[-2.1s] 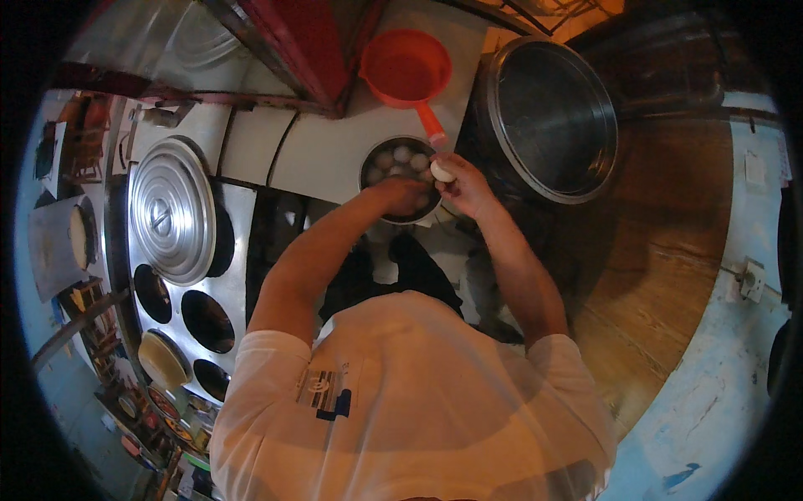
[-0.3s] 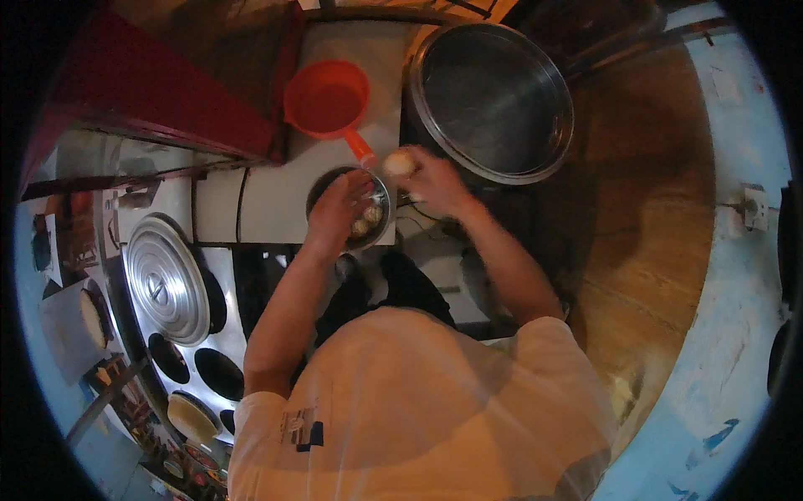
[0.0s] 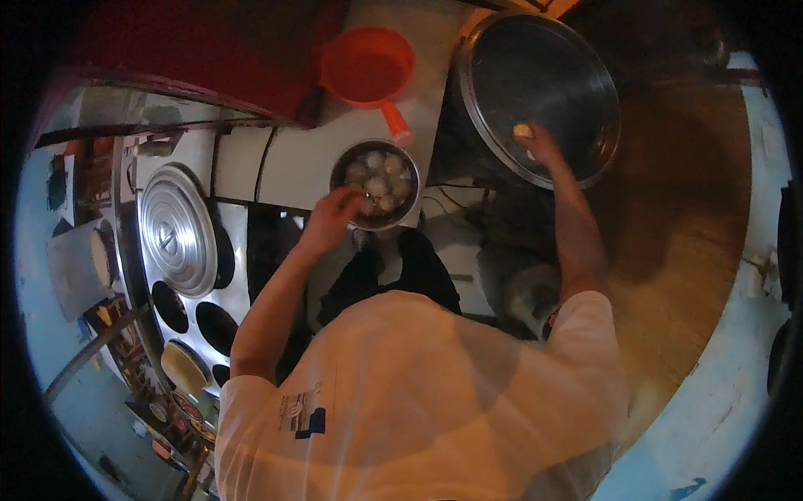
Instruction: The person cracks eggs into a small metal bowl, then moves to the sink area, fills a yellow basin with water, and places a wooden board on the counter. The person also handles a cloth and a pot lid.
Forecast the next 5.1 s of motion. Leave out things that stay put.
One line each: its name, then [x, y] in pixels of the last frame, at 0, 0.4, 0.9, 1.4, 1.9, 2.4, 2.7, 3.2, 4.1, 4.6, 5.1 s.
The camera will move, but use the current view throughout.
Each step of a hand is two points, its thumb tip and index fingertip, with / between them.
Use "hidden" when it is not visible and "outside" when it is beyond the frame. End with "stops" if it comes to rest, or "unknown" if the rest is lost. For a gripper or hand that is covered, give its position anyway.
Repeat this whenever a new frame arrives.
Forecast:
pair of eggs: [523, 133] [510, 146] hidden hidden hidden hidden hidden hidden hidden hidden hidden
pair of eggs: hidden hidden hidden hidden [355, 191] [346, 191] [347, 189] [345, 189] [391, 184] [391, 188] [392, 192]
pair of eggs: hidden hidden hidden hidden hidden hidden hidden [395, 190] [526, 140] [512, 140] hidden
left hand: [359, 201]/[359, 194] [386, 217]/[377, 206] [402, 209]/[391, 204] [389, 202]/[389, 188] [343, 168]/[360, 170] [334, 170]/[351, 169] [332, 169]/[351, 167] [331, 169]/[349, 166] [395, 190]/[390, 180] [391, 201]/[391, 187] [395, 171]/[395, 178]
right hand: [518, 136]/[524, 130] [504, 143]/[509, 144] [516, 146]/[520, 136] [409, 189]/[402, 181] [399, 199]/[400, 197] [384, 204]/[380, 191] [387, 201]/[381, 190] [375, 182]/[376, 178] [517, 122]/[517, 125] [506, 133]/[512, 130] [494, 148]/[491, 141]

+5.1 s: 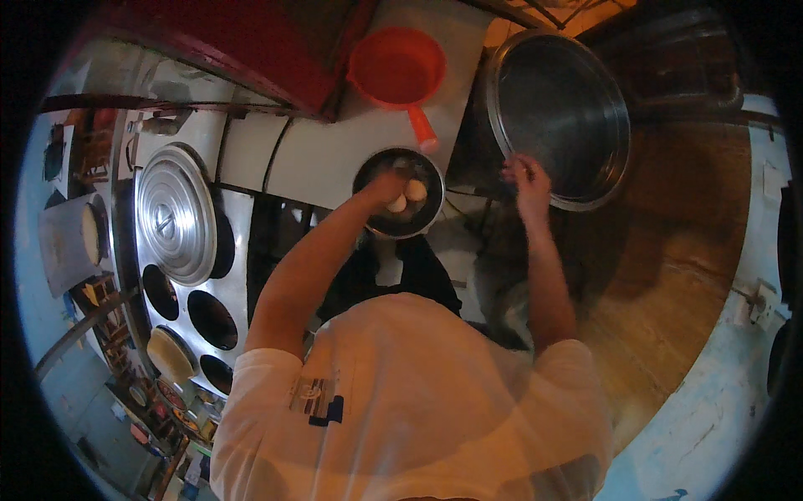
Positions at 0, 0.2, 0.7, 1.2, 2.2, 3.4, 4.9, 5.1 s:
pair of eggs: [406, 195] [401, 192] [392, 193] [532, 146] hidden hidden hidden hidden
white egg: hidden hidden hidden hidden hidden [381, 169] [361, 165] [357, 167]
brown egg: hidden hidden hidden hidden hidden [370, 195] [355, 194] [353, 196]
left hand: [412, 175]/[411, 182] [401, 166]/[415, 178] [377, 157]/[411, 170] [369, 169]/[385, 173] [415, 207]/[424, 199] [375, 154]/[390, 163] [351, 152]/[371, 159] [347, 152]/[367, 158]
right hand: [514, 164]/[511, 156] [423, 200]/[428, 173] [387, 221]/[387, 184] [521, 151]/[526, 142] [547, 157]/[549, 154] [382, 198]/[386, 192] [390, 166]/[385, 174] [411, 156]/[398, 172]

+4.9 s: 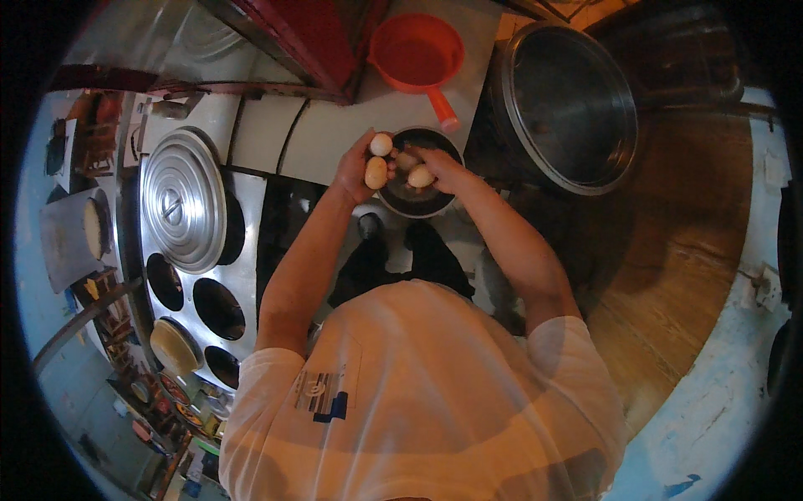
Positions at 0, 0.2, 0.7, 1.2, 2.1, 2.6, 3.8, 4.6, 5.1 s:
pair of eggs: [417, 172] [430, 165] [540, 140] [538, 148] hidden hidden hidden hidden hidden
white egg: [381, 144] [378, 145] [412, 161] [409, 157] [402, 148] [377, 160] [377, 161] [373, 161] [384, 162]
brown egg: [375, 173] [373, 174] [397, 184] [402, 179] [412, 170] [410, 174] hidden hidden [418, 175]
left hand: [372, 131]/[391, 138] [368, 131]/[388, 137] [410, 152]/[418, 155] [420, 178]/[414, 161] [389, 142]/[400, 140] [364, 151]/[375, 147] [363, 150]/[377, 150] [385, 157]/[382, 153] [377, 150]/[387, 149]
right hand: [408, 148]/[402, 156] [430, 138]/[417, 153] [552, 122]/[533, 124] [535, 147]/[538, 145] [410, 181]/[421, 161] [410, 184]/[414, 164] [410, 168]/[413, 160] [419, 174]/[417, 167] [417, 175]/[411, 176]

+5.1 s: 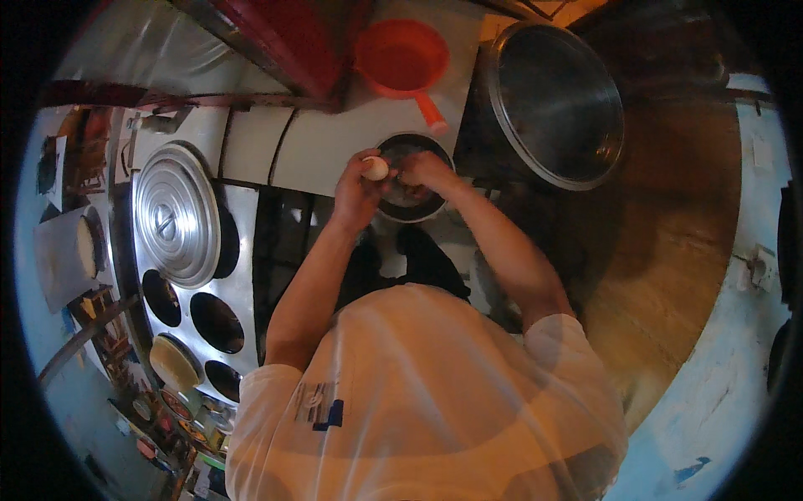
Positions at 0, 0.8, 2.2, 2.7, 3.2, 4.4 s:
large metal pot lid: [177, 217] [177, 217] [177, 217] [179, 216] [183, 220] [492, 220]
white egg: [375, 168] [411, 160] hidden hidden hidden hidden
brown egg: [409, 179] [426, 182] hidden hidden hidden hidden
left hand: [367, 157]/[378, 155] [383, 152]/[394, 161] [316, 202]/[314, 209] [182, 227]/[180, 230] [180, 220]/[173, 216] [467, 171]/[436, 150]
right hand: [408, 180]/[402, 181] [408, 170]/[406, 158] [532, 141]/[529, 140] [560, 149]/[562, 138] [480, 181]/[479, 171] [479, 231]/[477, 223]

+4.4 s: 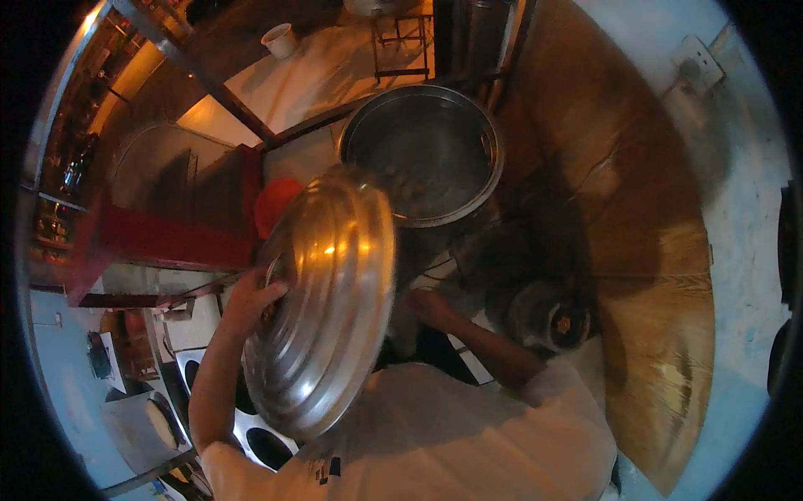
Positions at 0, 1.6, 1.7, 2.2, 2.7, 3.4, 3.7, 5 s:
small metal bowl: [327, 295] [327, 295] [327, 295] [327, 295] [324, 288] [405, 346] [467, 404] outside
large metal pot lid: [320, 304] [422, 154] [421, 156] [429, 154] [429, 154] [429, 154] [429, 154] hidden
yellow-green plastic bucket: hidden [556, 441] [556, 441] [556, 441] [556, 441] [524, 468] outside outside
left hand: [283, 285]/[279, 280] [421, 144]/[416, 146] [417, 148]/[413, 148] [285, 291]/[276, 282] [311, 302]/[315, 306] [369, 333]/[368, 339] [432, 388]/[426, 391] outside
right hand: [406, 306]/[405, 299] [432, 319]/[433, 316] [432, 318]/[433, 317] [440, 325]/[438, 322] [476, 464]/[475, 457] outside outside outside

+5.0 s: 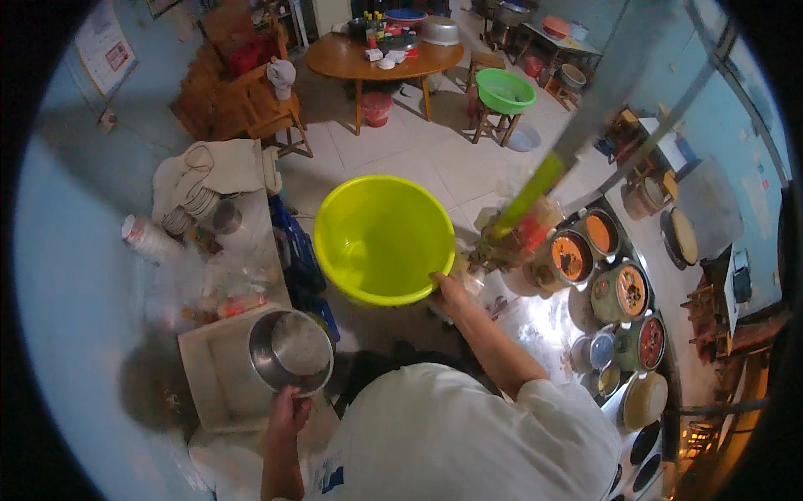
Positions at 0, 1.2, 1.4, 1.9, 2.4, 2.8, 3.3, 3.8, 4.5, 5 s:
small metal bowl: [291, 352] [437, 85] [477, 79] [544, 69] [553, 65] [539, 49] [516, 23] [483, 12] outside outside
yellow-green plastic bucket: [384, 240] [522, 165] [546, 171] [604, 163] [600, 102] [571, 64] [531, 32] [497, 12] [475, 3] outside
left hand: [291, 386]/[303, 388] [419, 93]/[419, 98] [462, 85]/[461, 90] [533, 76]/[533, 79] [548, 72]/[548, 75] [539, 58]/[539, 60] [520, 29]/[519, 31] [488, 17]/[490, 19] outside outside
right hand: [432, 274]/[429, 270] [519, 180]/[519, 184] [545, 181]/[543, 185] [608, 164]/[607, 167] [613, 110]/[611, 113] [587, 72]/[585, 73] [548, 36]/[545, 39] [514, 14]/[512, 17] [488, 3]/[487, 5] outside/[484, 0]

